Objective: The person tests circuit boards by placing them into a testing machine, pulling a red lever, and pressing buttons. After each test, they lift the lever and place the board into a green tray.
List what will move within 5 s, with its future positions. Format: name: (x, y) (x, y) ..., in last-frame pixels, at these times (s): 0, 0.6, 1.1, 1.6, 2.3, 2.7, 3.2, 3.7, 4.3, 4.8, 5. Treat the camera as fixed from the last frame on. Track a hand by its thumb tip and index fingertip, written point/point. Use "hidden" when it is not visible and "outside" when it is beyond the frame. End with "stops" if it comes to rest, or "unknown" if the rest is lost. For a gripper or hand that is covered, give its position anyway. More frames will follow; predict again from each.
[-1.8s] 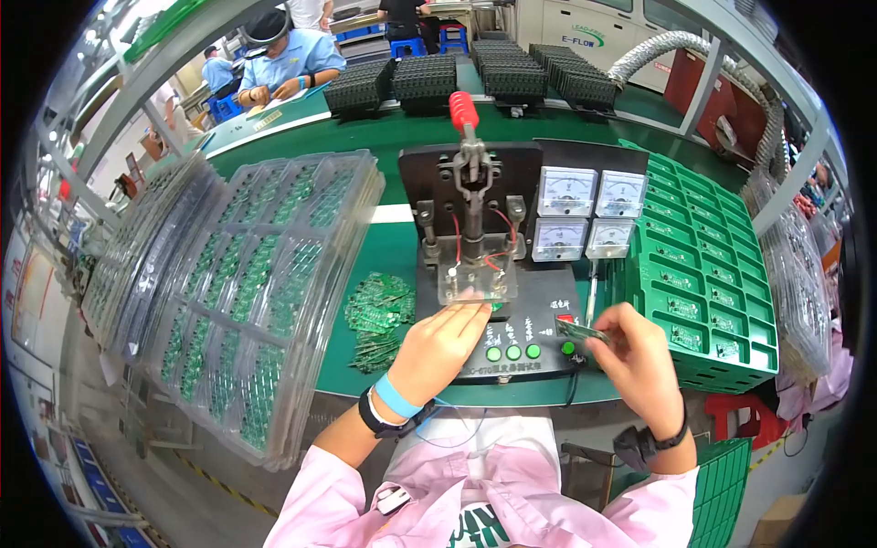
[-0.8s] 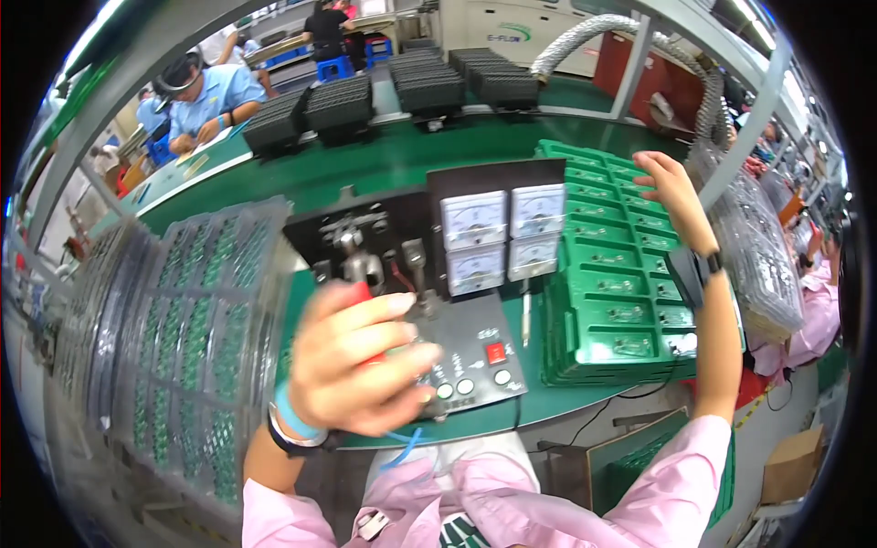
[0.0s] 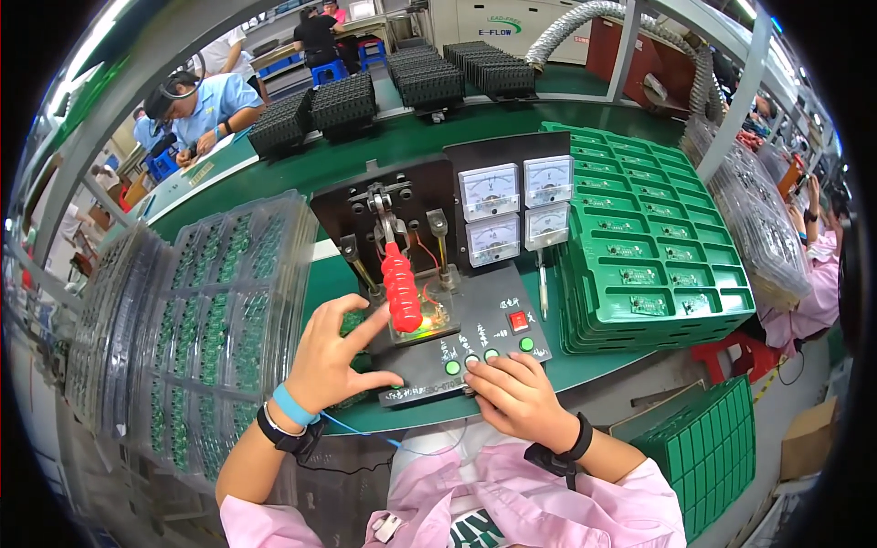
red-handled clamp lever: (400, 289) (354, 94) (364, 136) (364, 136) (364, 136) (364, 136) (411, 302) (373, 140) stops
small green circuit board: (426, 326) (426, 326) (410, 334) (459, 319) (734, 297) (740, 301) (736, 308) stops
small green circuit board: hidden hidden (335, 326) (413, 340) (421, 323) (422, 329) stops
left hand: (399, 372)/(385, 314) (375, 340)/(357, 300) (324, 336)/(323, 326) (387, 374)/(402, 351) (449, 383)/(433, 320) (459, 412)/(443, 344) (435, 352)/(415, 272) (391, 385)/(385, 338) (398, 389)/(389, 326) (307, 349)/(313, 334) (308, 337)/(319, 322)
right hand: (484, 397)/(472, 378) (359, 235)/(314, 186) (434, 335)/(431, 320) (451, 329)/(457, 312) (748, 294)/(746, 284) (751, 297)/(749, 285) (591, 376)/(581, 370) (482, 402)/(473, 382) (448, 374)/(449, 337) (453, 237)/(462, 216) (450, 326)/(450, 311)

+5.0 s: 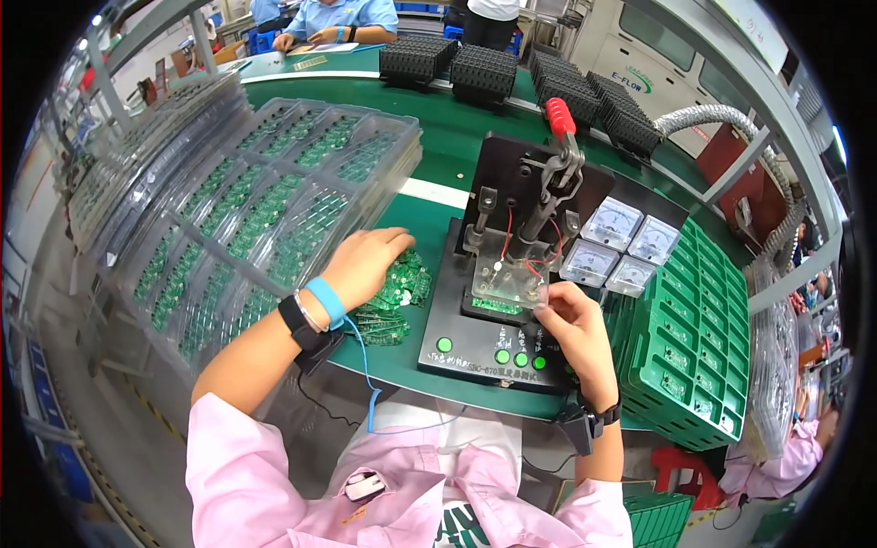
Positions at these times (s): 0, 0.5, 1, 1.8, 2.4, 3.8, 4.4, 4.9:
small green circuit board: (496, 306) (527, 301) (739, 366) (735, 395) stops
small green circuit board: hidden (403, 252) (476, 277) (518, 297) (518, 297) (508, 299) (540, 295) (749, 363)
small green circuit board: hidden hidden hidden hidden hidden (400, 268) (426, 281) (516, 287)
left hand: (389, 252)/(408, 244) (397, 263)/(398, 255) (455, 282)/(474, 271) (512, 379)/(527, 342) (469, 337)/(498, 278) (400, 279)/(401, 265) (414, 300)/(436, 280) (507, 330)/(530, 295)
right hand: (538, 304)/(542, 291) (527, 313)/(537, 298) (750, 365)/(754, 362) (593, 169)/(627, 112) (532, 389)/(546, 361) (525, 305)/(536, 292) (547, 303)/(559, 291) (760, 361)/(758, 357)

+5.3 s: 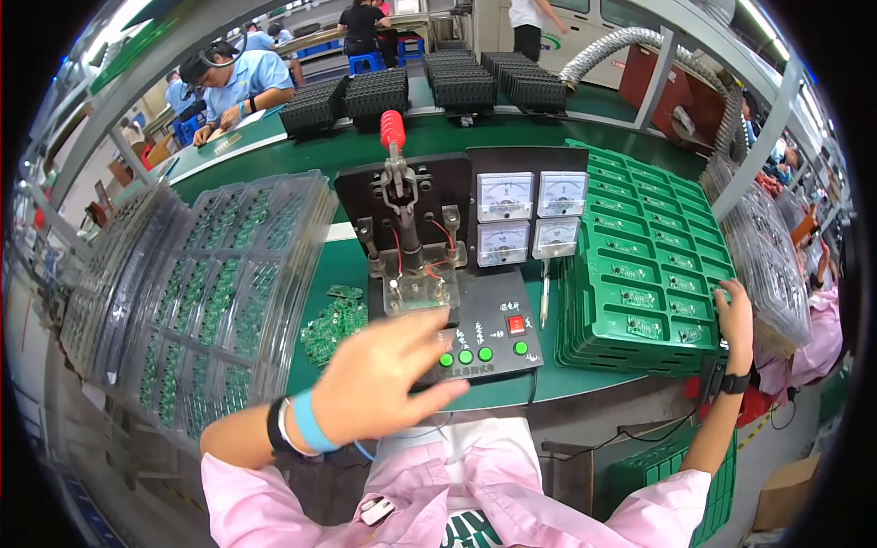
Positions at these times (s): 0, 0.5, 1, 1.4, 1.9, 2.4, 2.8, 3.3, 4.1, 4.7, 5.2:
red-handled clamp lever: (392, 130) (392, 130) (392, 130) (392, 130) (392, 130) (392, 130) (392, 130) (392, 130) (392, 130) (398, 274) (394, 126)
small green circuit board: (421, 308) (421, 308) (421, 308) (421, 308) (421, 308) (422, 325) (432, 328) (588, 340) (718, 278) (713, 262) (717, 267)
small green circuit board: hidden hidden hidden hidden hidden (329, 335) (320, 342) (372, 335) (424, 311) stops
left hand: (448, 377)/(439, 298) (405, 375)/(404, 304) (383, 365)/(378, 311) (388, 369)/(387, 305) (319, 349)/(311, 328) (315, 363)/(314, 349) (313, 367)/(310, 359) (348, 354)/(353, 339) (482, 333)/(480, 286) (440, 310)/(431, 258) (384, 364)/(381, 334)
right hand: (723, 290)/(727, 283) (535, 387)/(527, 356) (466, 396)/(458, 371) (455, 386)/(445, 363) (459, 241)/(459, 210) (433, 329)/(440, 311) (449, 344)/(455, 322) (615, 356)/(614, 344) (731, 284)/(732, 272) (727, 266)/(726, 259) (522, 394)/(517, 386)

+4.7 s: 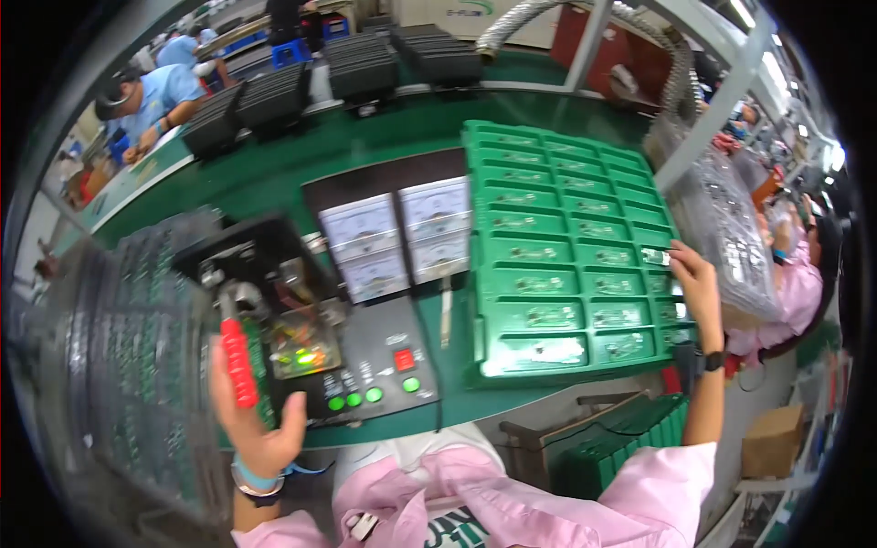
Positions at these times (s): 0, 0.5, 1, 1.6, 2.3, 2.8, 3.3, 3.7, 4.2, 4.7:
red-handled clamp lever: (238, 363) (195, 197) stops
small green circuit board: (302, 362) (302, 362) (302, 362) (302, 362) (329, 362) (426, 404) (439, 419) (434, 439) (505, 427) (656, 236)
small green circuit board: hidden hidden hidden hidden (241, 403) (287, 375) (285, 378) (296, 365) stops
left hand: (287, 395)/(242, 367) (262, 438)/(250, 413) (275, 432)/(251, 375) (214, 427)/(203, 412) (221, 427)/(219, 421) (273, 417)/(281, 405) (269, 425)/(273, 408) (295, 411)/(297, 383) (339, 432)/(306, 377) (287, 377)/(187, 297)
right hand: (674, 263)/(672, 252) (392, 469)/(373, 477) (348, 449)/(331, 436) (241, 345)/(224, 307) (304, 388)/(309, 371) (427, 428)/(426, 419) (450, 437)/(451, 429) (445, 450)/(446, 444) (532, 426)/(533, 415) (674, 226)/(675, 218)

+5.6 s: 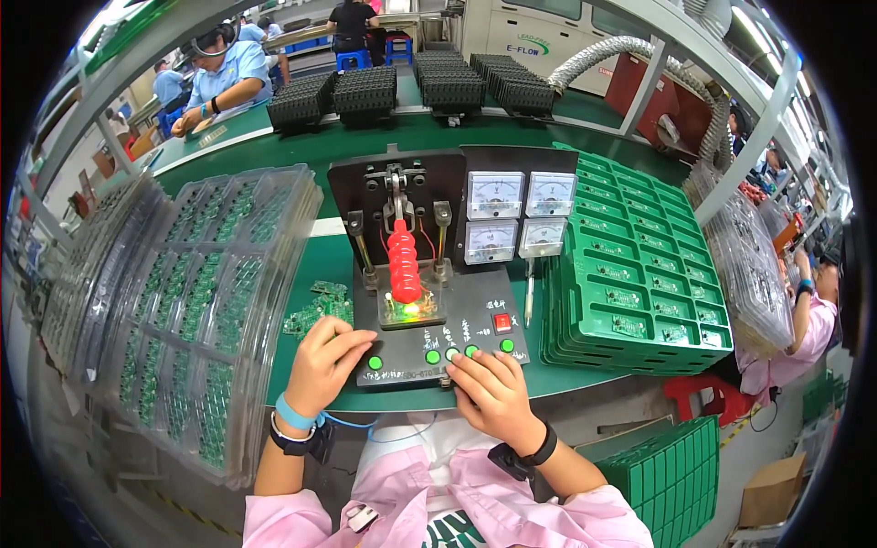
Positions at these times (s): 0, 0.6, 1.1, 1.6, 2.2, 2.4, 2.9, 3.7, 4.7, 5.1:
red-handled clamp lever: (403, 264) (397, 267) (394, 120) stops
small green circuit board: (410, 311) (410, 311) (410, 311) (405, 316) (410, 312) (456, 304) (671, 262) (692, 237) stops
small green circuit board: hidden hidden (304, 335) (337, 336) (391, 332) (408, 314) stops
left hand: (370, 361)/(365, 333) (384, 358)/(381, 293) (298, 347)/(292, 336) (314, 349)/(319, 337) (372, 353)/(386, 337) (388, 341)/(402, 320) (440, 344)/(431, 307) (449, 302)/(407, 216) (389, 337)/(380, 291) (401, 353)/(394, 289)
right hand: (462, 388)/(450, 369) (407, 331)/(388, 305) (456, 294)/(455, 290) (417, 326)/(424, 301) (426, 315)/(432, 290) (454, 322)/(470, 309) (687, 265)/(682, 255) (612, 273)/(611, 255) (470, 379)/(459, 355) (452, 352)/(444, 308)

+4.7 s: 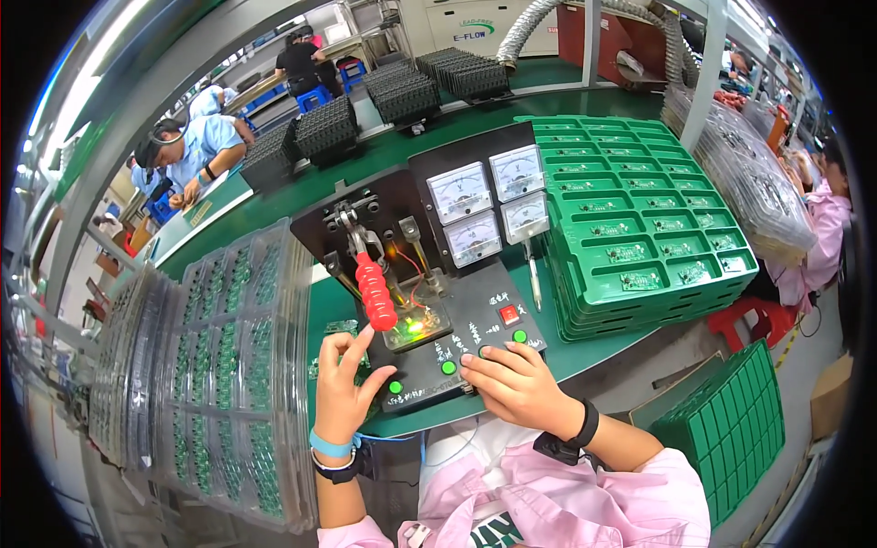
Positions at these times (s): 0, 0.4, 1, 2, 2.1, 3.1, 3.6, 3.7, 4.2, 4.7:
red-handled clamp lever: (374, 293) (374, 293) (374, 293) (374, 293) (374, 293) (374, 293) (374, 293) (374, 293) (332, 151) (337, 162)
small green circuit board: (417, 330) (417, 330) (417, 330) (653, 195) (654, 176) stops
small green circuit board: hidden hidden (319, 376) (414, 318) (413, 314) (410, 335) (410, 335) (410, 335) (410, 335) (395, 349)
left hand: (395, 370)/(372, 331) (411, 381)/(386, 325) (323, 388)/(317, 377) (454, 358)/(427, 319) (457, 358)/(429, 319) (388, 383)/(380, 356) (396, 382)/(375, 332) (402, 382)/(384, 324) (363, 374)/(343, 338) (318, 381)/(315, 370)
right hand: (485, 387)/(466, 370) (455, 370)/(434, 332) (440, 305)/(439, 293) (662, 192)/(660, 184) (668, 167)/(665, 160) (504, 398)/(490, 386) (465, 411)/(455, 382) (467, 408)/(458, 380) (304, 143)/(328, 96) (418, 341)/(416, 321)

